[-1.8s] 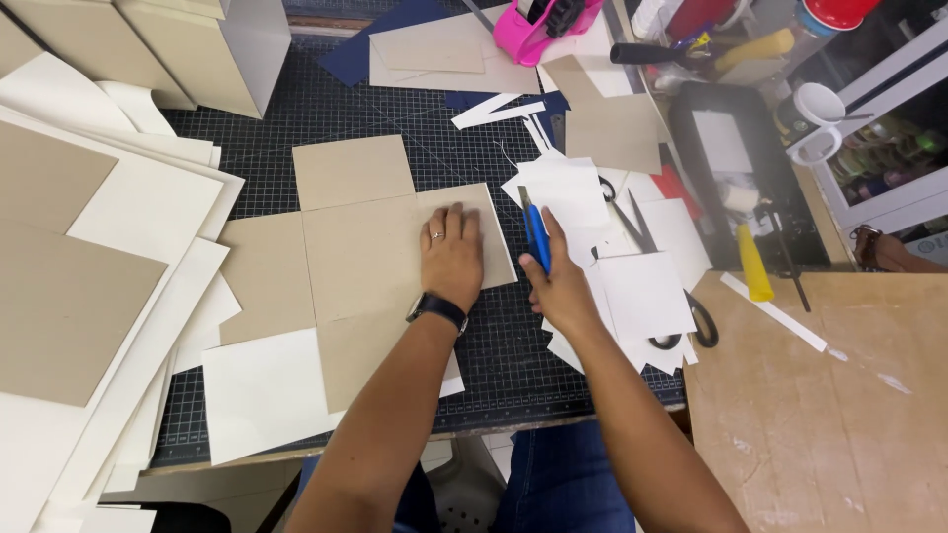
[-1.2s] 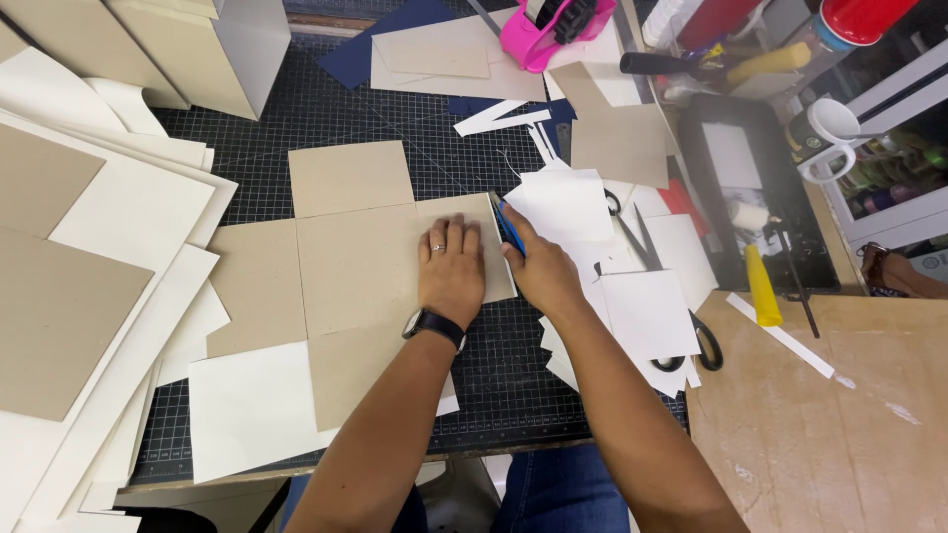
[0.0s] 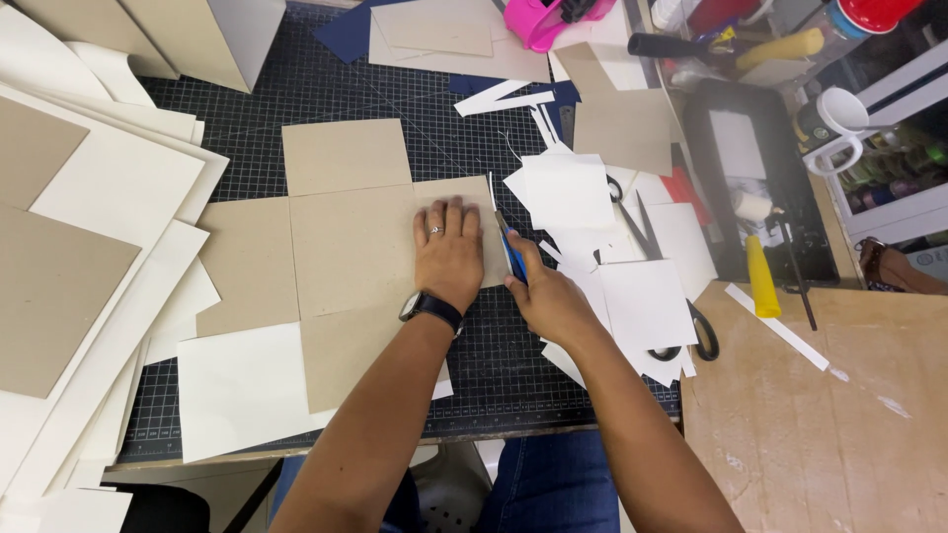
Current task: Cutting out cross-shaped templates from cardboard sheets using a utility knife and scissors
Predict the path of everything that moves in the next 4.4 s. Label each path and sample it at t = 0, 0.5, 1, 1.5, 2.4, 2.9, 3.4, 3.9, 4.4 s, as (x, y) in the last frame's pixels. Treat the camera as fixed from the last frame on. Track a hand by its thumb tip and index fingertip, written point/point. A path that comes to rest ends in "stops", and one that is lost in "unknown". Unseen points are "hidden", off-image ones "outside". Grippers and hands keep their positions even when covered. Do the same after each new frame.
blue utility knife: (512, 256) (524, 296) (537, 337) (578, 344) (402, 375) (396, 371) (395, 355) (414, 377) (431, 393)
cross-shaped cardboard template: (355, 249) (355, 249) (355, 249) (360, 250) (399, 228) stops
white square paper offcut: (243, 389) (243, 389) (243, 389) (241, 389) (372, 385) stops
thin white paper strip: (492, 192) (497, 211) (515, 242) (512, 250) hidden hidden hidden hidden hidden
left hand: (479, 234)/(473, 212) (479, 233)/(472, 212) (479, 233)/(472, 213) (390, 340)/(379, 313) (364, 335)/(360, 310) stops
right hand: (512, 278)/(512, 243) (521, 322)/(522, 283) (532, 372)/(531, 326) (567, 371)/(579, 319) (397, 401)/(400, 342) (392, 401)/(390, 343) (406, 395)/(399, 343) (426, 419)/(418, 364) (444, 441)/(436, 384)

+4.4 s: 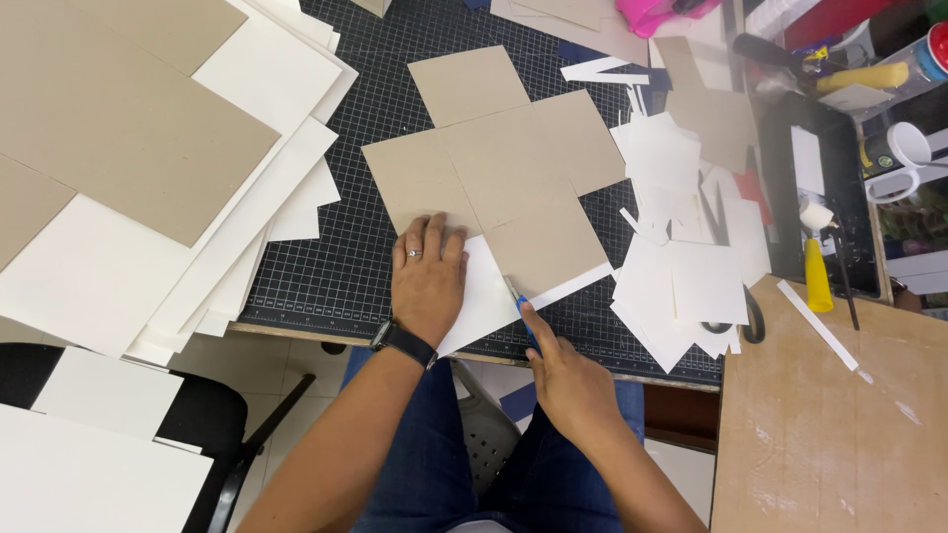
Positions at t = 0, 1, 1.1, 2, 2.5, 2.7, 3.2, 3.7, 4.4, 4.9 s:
blue utility knife: (524, 314) (553, 371) (559, 377) (738, 354) (644, 309) (639, 279) (651, 246) (629, 236) (622, 232) (616, 260)
cross-shaped cardboard template: (505, 167) (505, 167) (505, 167) (509, 168) (502, 191) (480, 213) (470, 207) stops
white square paper offcut: (474, 299) (474, 299) (474, 299) (637, 310) (695, 281) stops
white paper strip: hidden hidden hidden (562, 301) (586, 312) (608, 304) (619, 253) (607, 247) stops
left hand: (464, 254)/(460, 233) (460, 252)/(460, 228) (479, 274)/(466, 236) (453, 254)/(456, 225) (435, 204)/(409, 176) (419, 282)/(391, 244) (521, 275)/(526, 246) (578, 230)/(578, 217) stops
right hand: (532, 356)/(529, 307) (558, 404)/(554, 350) (558, 408)/(556, 353) (681, 344)/(714, 349) (615, 303)/(629, 301) (603, 283)/(619, 284) (625, 255)/(653, 240) (612, 253)/(631, 217) (606, 254)/(620, 220) (602, 283)/(614, 249)

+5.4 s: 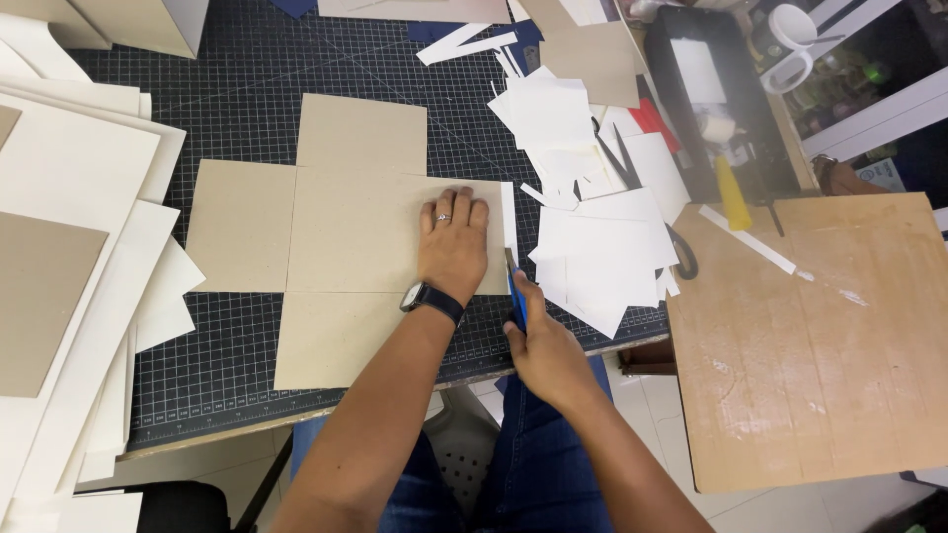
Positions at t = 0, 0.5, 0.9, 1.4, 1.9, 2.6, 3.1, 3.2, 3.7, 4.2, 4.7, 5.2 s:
blue utility knife: (517, 296) (521, 336) (530, 356) (562, 275) (562, 301) (621, 283) (601, 208) (609, 234) (609, 234) (609, 234) (609, 234) (599, 222)
cross-shaped cardboard template: (355, 232) (355, 232) (355, 232) (355, 232) (359, 232) (362, 251) (370, 256) (373, 261) (375, 267) (417, 302) (397, 340) (393, 284)
white paper strip: (508, 237) (508, 237) (508, 237) (535, 260) (536, 260) (536, 260) (536, 260) (536, 260) hidden hidden hidden hidden
left hand: (481, 223)/(480, 209) (473, 228)/(481, 205) (479, 223)/(480, 208) (484, 223)/(480, 209) (434, 199)/(437, 182) (487, 282)/(491, 206) (491, 268)/(491, 208) (475, 257)/(471, 201) (339, 392)/(306, 346) (426, 499)/(416, 452) (425, 439)/(424, 397) (432, 197)/(438, 175)
right hand: (510, 330)/(516, 282) (512, 367)/(524, 312) (519, 386)/(528, 330) (551, 304)/(563, 260) (549, 315)/(581, 276) (609, 293)/(629, 267) (578, 253)/(612, 209) (553, 257)/(566, 221) (507, 289)/(518, 256) (501, 405)/(530, 365) (524, 291)/(506, 279) (596, 253)/(629, 222)

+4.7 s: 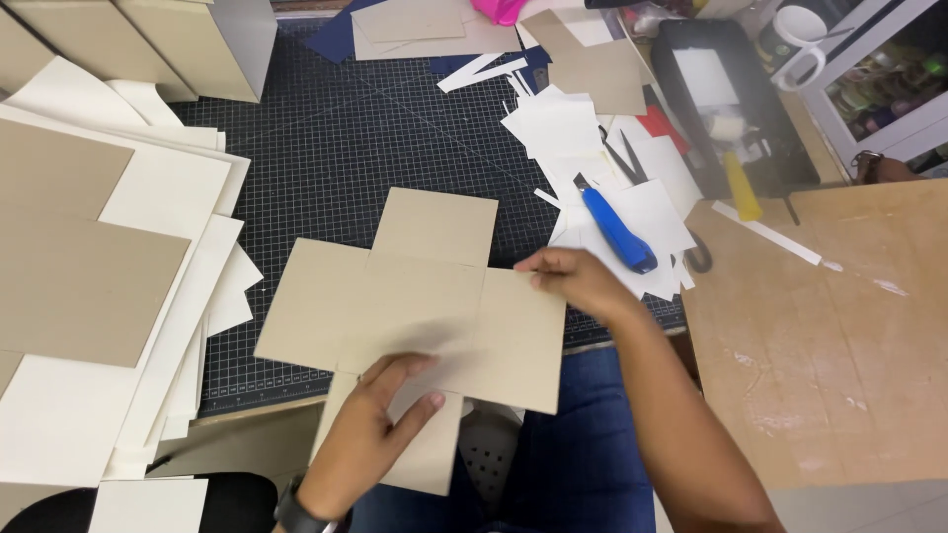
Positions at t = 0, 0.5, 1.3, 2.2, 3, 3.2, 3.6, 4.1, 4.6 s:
blue utility knife: (615, 227) (608, 219) (490, 185) (475, 194) (480, 222) (483, 233) (492, 253) (616, 186) (624, 203)
cross-shaped cardboard template: (418, 321) (419, 281) stops
left hand: (436, 398)/(438, 366) (452, 203)/(457, 184) (448, 191)/(452, 181) (446, 193)/(450, 180) (446, 195)/(450, 182) (447, 195)/(451, 181) (445, 195)/(452, 181) (432, 186)/(435, 170) (376, 195)/(362, 182)
right hand: (534, 281)/(517, 270) (606, 248)/(636, 217) (493, 205)/(499, 168) (477, 216)/(474, 187) (483, 249)/(480, 221) (484, 258)/(483, 231) (498, 281)/(493, 251) (590, 215)/(612, 180) (430, 206)/(461, 190)

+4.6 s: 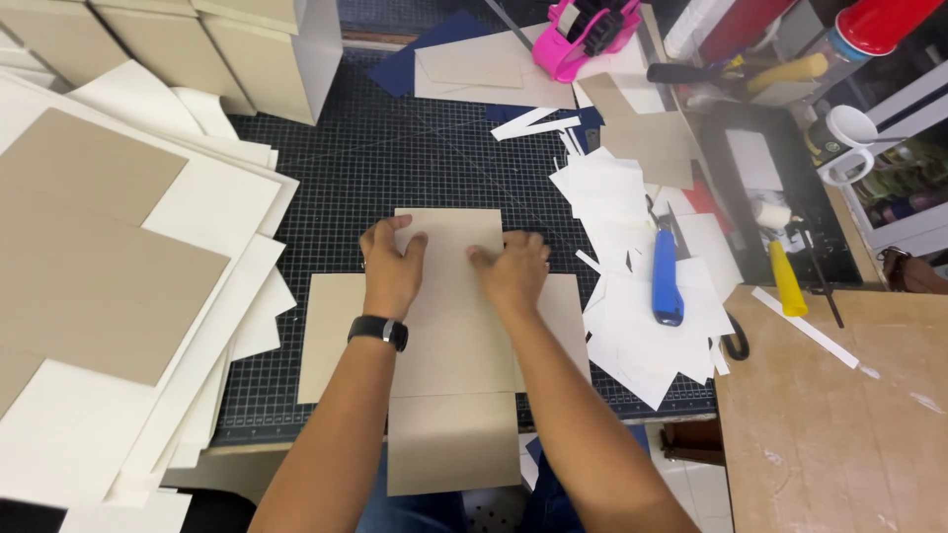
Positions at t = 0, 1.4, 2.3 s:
cross-shaped cardboard template: (450, 332) (382, 480) outside
left hand: (423, 237)/(410, 222) outside outside
right hand: (472, 252)/(505, 239) (533, 263)/(534, 271) (470, 345)/(472, 334)

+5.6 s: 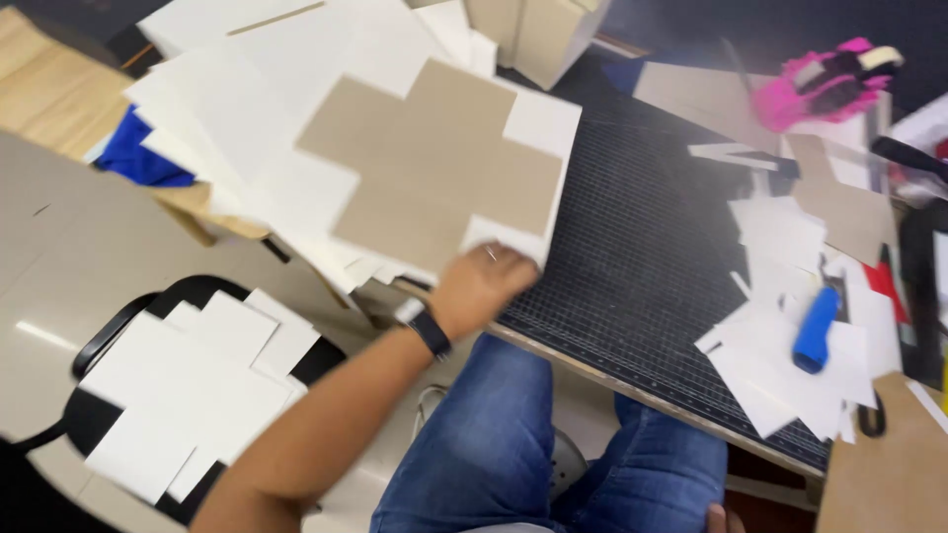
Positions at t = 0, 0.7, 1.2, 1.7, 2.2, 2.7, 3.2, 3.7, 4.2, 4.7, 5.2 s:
blue utility knife: (815, 327) (815, 327) (841, 319) (668, 287) (656, 287) (652, 289) (656, 306) (663, 341) (668, 372) (669, 373) (593, 302)
cardboard cross on white sheet: (430, 166) (572, 251) (593, 211) (588, 202) (588, 202) (588, 202) (588, 202) (588, 202) (588, 202) (594, 201) (597, 205)
left hand: (527, 278)/(532, 272) (567, 429)/(623, 360) (608, 332)/(633, 314) (625, 281)/(625, 259) (624, 281)/(624, 259) (625, 281)/(622, 260) (624, 281)/(620, 261) (624, 281)/(620, 262) (627, 275)/(624, 258) (597, 295)/(594, 274) (552, 258)/(556, 237)

